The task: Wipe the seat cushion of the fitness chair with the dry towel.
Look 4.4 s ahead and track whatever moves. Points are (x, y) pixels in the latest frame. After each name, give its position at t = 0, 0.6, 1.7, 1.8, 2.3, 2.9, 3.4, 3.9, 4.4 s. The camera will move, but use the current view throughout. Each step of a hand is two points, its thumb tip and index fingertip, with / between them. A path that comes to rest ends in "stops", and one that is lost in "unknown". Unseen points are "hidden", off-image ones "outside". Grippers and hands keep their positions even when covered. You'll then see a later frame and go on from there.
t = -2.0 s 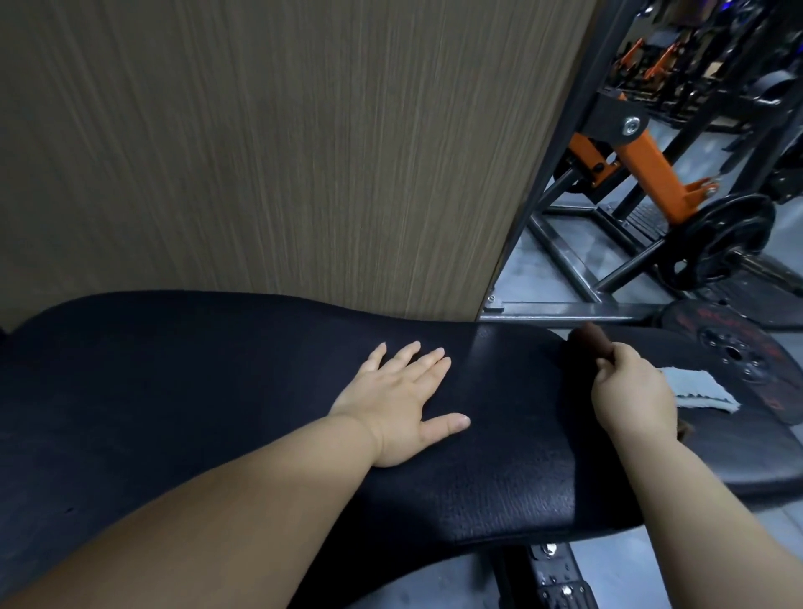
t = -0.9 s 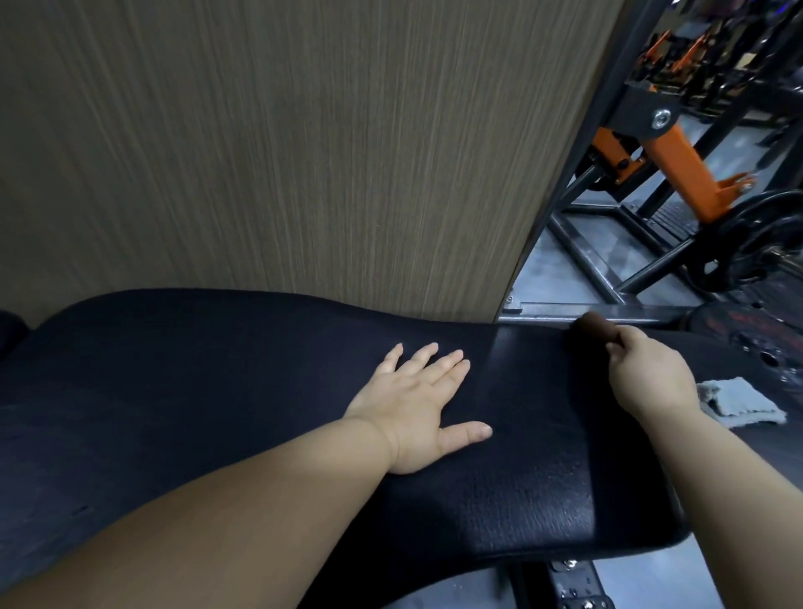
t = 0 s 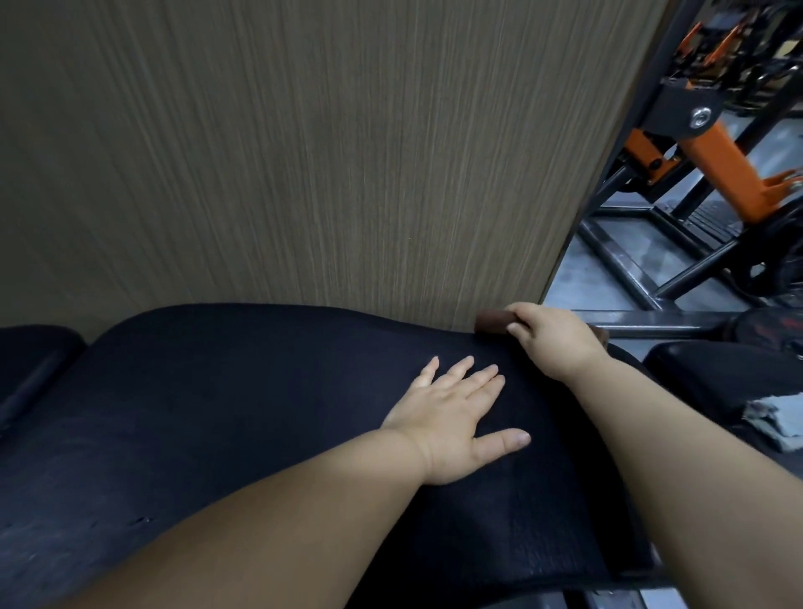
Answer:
brown towel: (494, 323) (396, 308) (350, 297) (314, 296) (384, 304) (264, 292) (370, 300) (268, 291) (229, 291)
left hand: (523, 431)/(501, 372) (359, 405)/(362, 345) (260, 402)/(272, 342) (259, 402)/(271, 342) (257, 398)/(268, 340) (259, 401)/(269, 342) (216, 391)/(236, 344) (163, 420)/(191, 354) (157, 410)/(183, 353)
right hand: (512, 322)/(505, 312) (407, 309)/(404, 298) (358, 295)/(360, 290) (323, 292)/(324, 283) (394, 306)/(396, 297) (273, 286)/(275, 279) (381, 302)/(381, 294) (276, 288)/(276, 281) (240, 290)/(239, 281)

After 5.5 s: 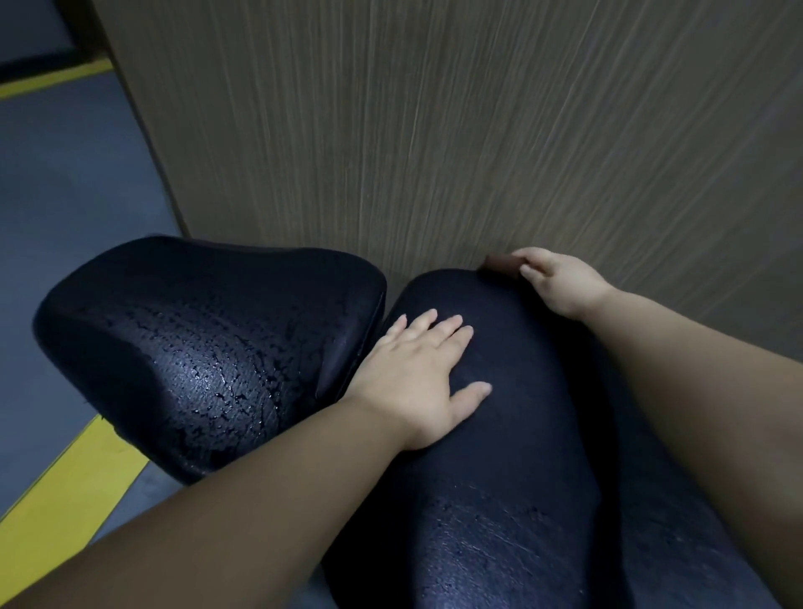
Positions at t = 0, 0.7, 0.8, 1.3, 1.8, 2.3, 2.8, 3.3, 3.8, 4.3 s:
brown towel: (504, 265) (396, 282) (402, 280) (454, 266) (435, 260) (444, 270) (426, 269) (419, 287) (400, 321) (377, 305)
left hand: (489, 375)/(472, 314) (386, 289)/(376, 246) (394, 287)/(398, 236) (440, 268)/(424, 262) (414, 266)/(408, 256) (429, 281)/(425, 245) (408, 280)/(409, 257) (393, 309)/(400, 292) (368, 342)/(378, 329) (349, 299)/(340, 280)
right hand: (523, 268)/(510, 259) (417, 275)/(393, 273) (422, 280)/(397, 270) (456, 315)/(476, 290) (456, 314)/(467, 290) (456, 311)/(466, 288) (457, 313)/(467, 292) (457, 312)/(467, 295) (461, 318)/(463, 299) (458, 312)/(465, 293)

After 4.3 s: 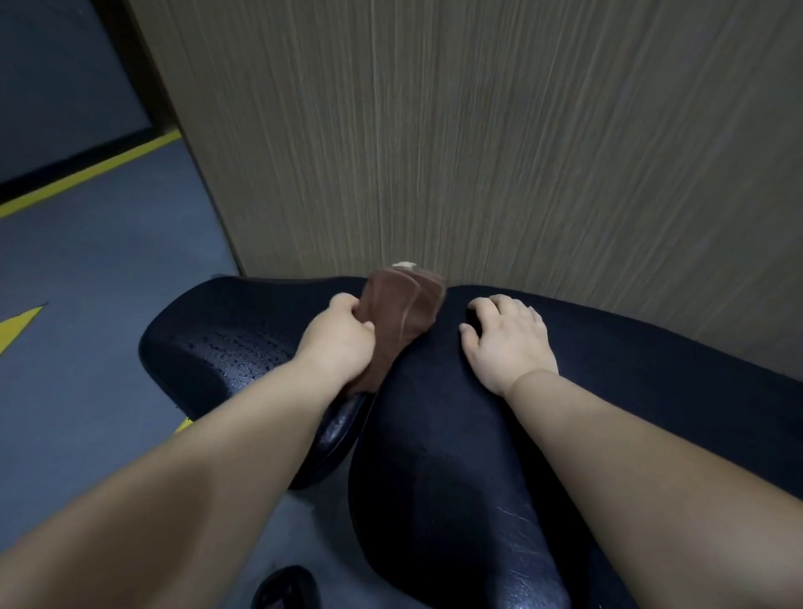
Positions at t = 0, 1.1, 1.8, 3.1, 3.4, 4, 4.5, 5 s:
brown towel: (393, 319) (390, 359) (360, 435) (396, 500) (350, 505) (477, 578) (426, 551) outside
left hand: (369, 315)/(362, 301) (373, 373)/(378, 328) (343, 468)/(340, 406) (355, 495)/(381, 472) (327, 410)/(353, 418) (411, 477)/(428, 437) (416, 466)/(432, 435) (426, 484)/(433, 437)
right hand: (465, 321)/(472, 305) (451, 345)/(456, 318) (473, 430)/(478, 387) (405, 454)/(409, 398) (309, 550)/(370, 418) outside/(497, 536) outside/(450, 516) outside/(622, 579)

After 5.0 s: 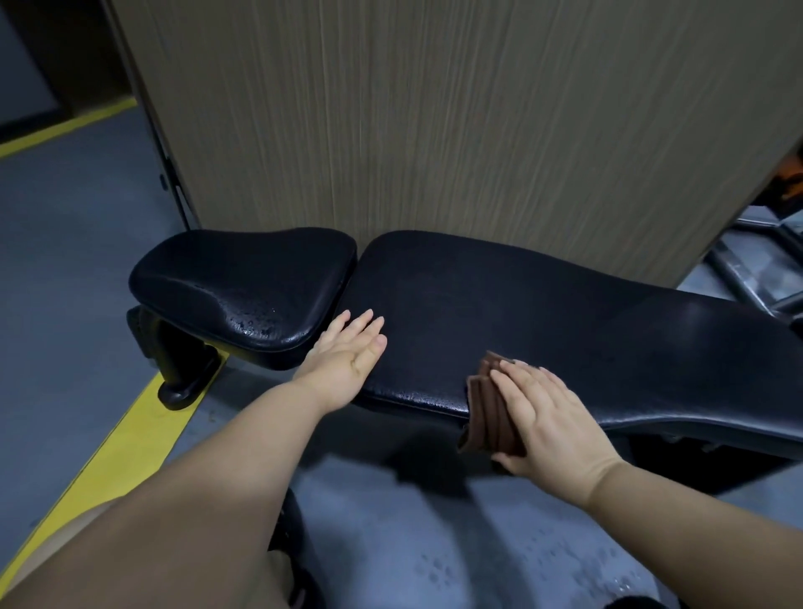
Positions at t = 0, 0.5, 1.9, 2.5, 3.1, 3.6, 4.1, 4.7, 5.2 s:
brown towel: (491, 408) (408, 390) (541, 415) (577, 416) (694, 411) (605, 409) (778, 428) (682, 412) outside
left hand: (379, 337)/(382, 318) (383, 342)/(382, 316) (512, 361)/(500, 327) (514, 362)/(501, 327) (523, 364)/(507, 329) (552, 372)/(528, 331) (618, 370)/(610, 337) (620, 371)/(618, 336) (686, 391)/(668, 347)
right hand: (503, 471)/(500, 376) (421, 459)/(424, 367) (553, 470)/(546, 380) (563, 474)/(584, 371) (674, 463)/(688, 366) (606, 470)/(605, 371) (759, 483)/(785, 387) (684, 471)/(686, 375) (797, 488)/outside

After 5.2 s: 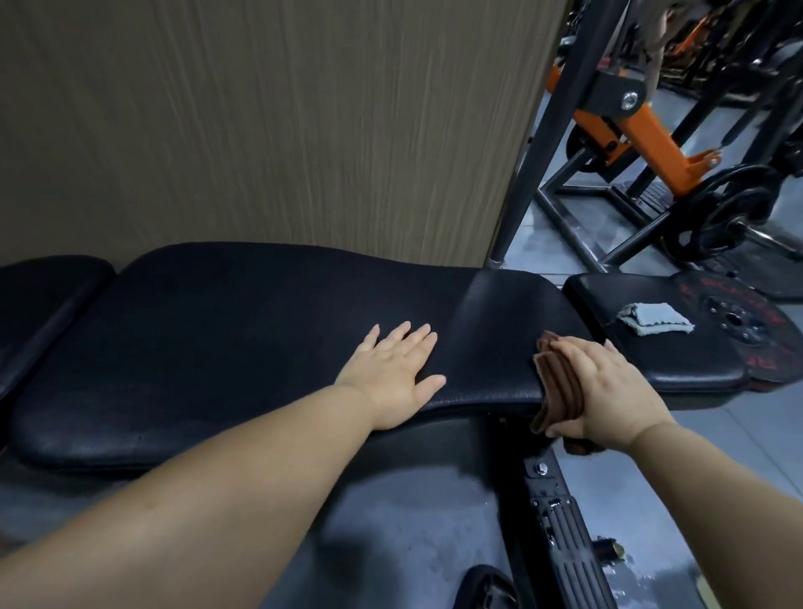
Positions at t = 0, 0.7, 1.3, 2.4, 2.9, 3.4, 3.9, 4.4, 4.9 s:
brown towel: (560, 388) (506, 387) (587, 380) (563, 326) (549, 295) (490, 261) (502, 295) (454, 294) (492, 304)
left hand: (439, 372)/(432, 328) (480, 364)/(466, 323) (486, 370)/(467, 325) (502, 349)/(491, 307) (507, 354)/(492, 307) (504, 348)/(490, 305) (488, 326)/(473, 293) (462, 300)/(458, 287) (426, 313)/(417, 281)
right hand: (548, 441)/(557, 343) (508, 454)/(501, 351) (583, 439)/(574, 337) (564, 316)/(562, 295) (552, 289)/(550, 278) (483, 253)/(488, 262) (487, 254)/(490, 258) (433, 250)/(440, 259) (481, 261)/(485, 262)

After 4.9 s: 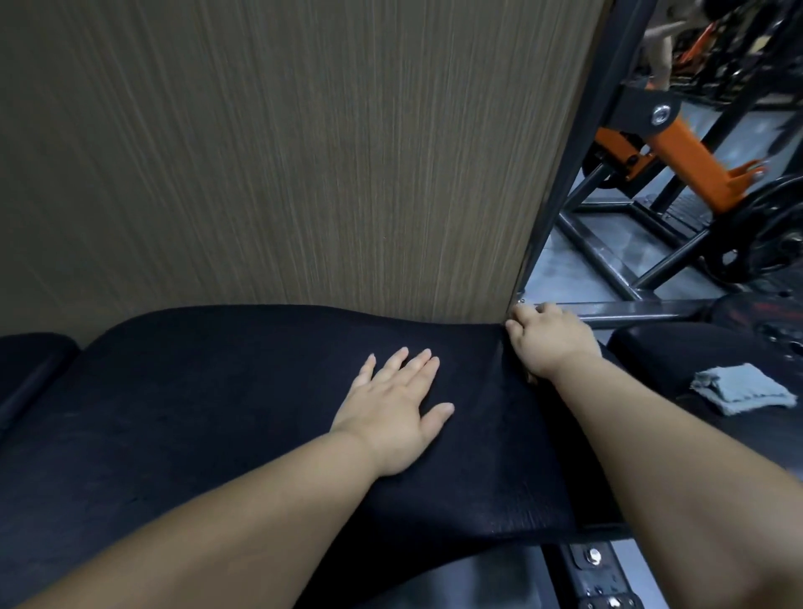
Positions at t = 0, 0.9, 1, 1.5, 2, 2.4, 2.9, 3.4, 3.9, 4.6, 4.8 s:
brown towel: (527, 370) (561, 370) (553, 348) (525, 336) (477, 445) (449, 326) (426, 376) (329, 454) (349, 323) (287, 442) (242, 520)
left hand: (447, 399)/(434, 352) (456, 401)/(442, 352) (458, 401)/(443, 350) (452, 395)/(438, 348) (455, 391)/(439, 354) (456, 386)/(438, 348) (403, 416)/(387, 368) (254, 484)/(282, 400) (271, 473)/(283, 400) (246, 452)/(237, 397) (213, 481)/(219, 417)
right hand: (510, 318)/(514, 317) (568, 380)/(563, 344) (561, 355)/(559, 324) (529, 343)/(528, 320) (487, 483)/(477, 433) (449, 331)/(449, 310) (433, 401)/(434, 362) (336, 478)/(327, 419) (351, 327)/(353, 304) (286, 474)/(293, 413) outside/(260, 529)

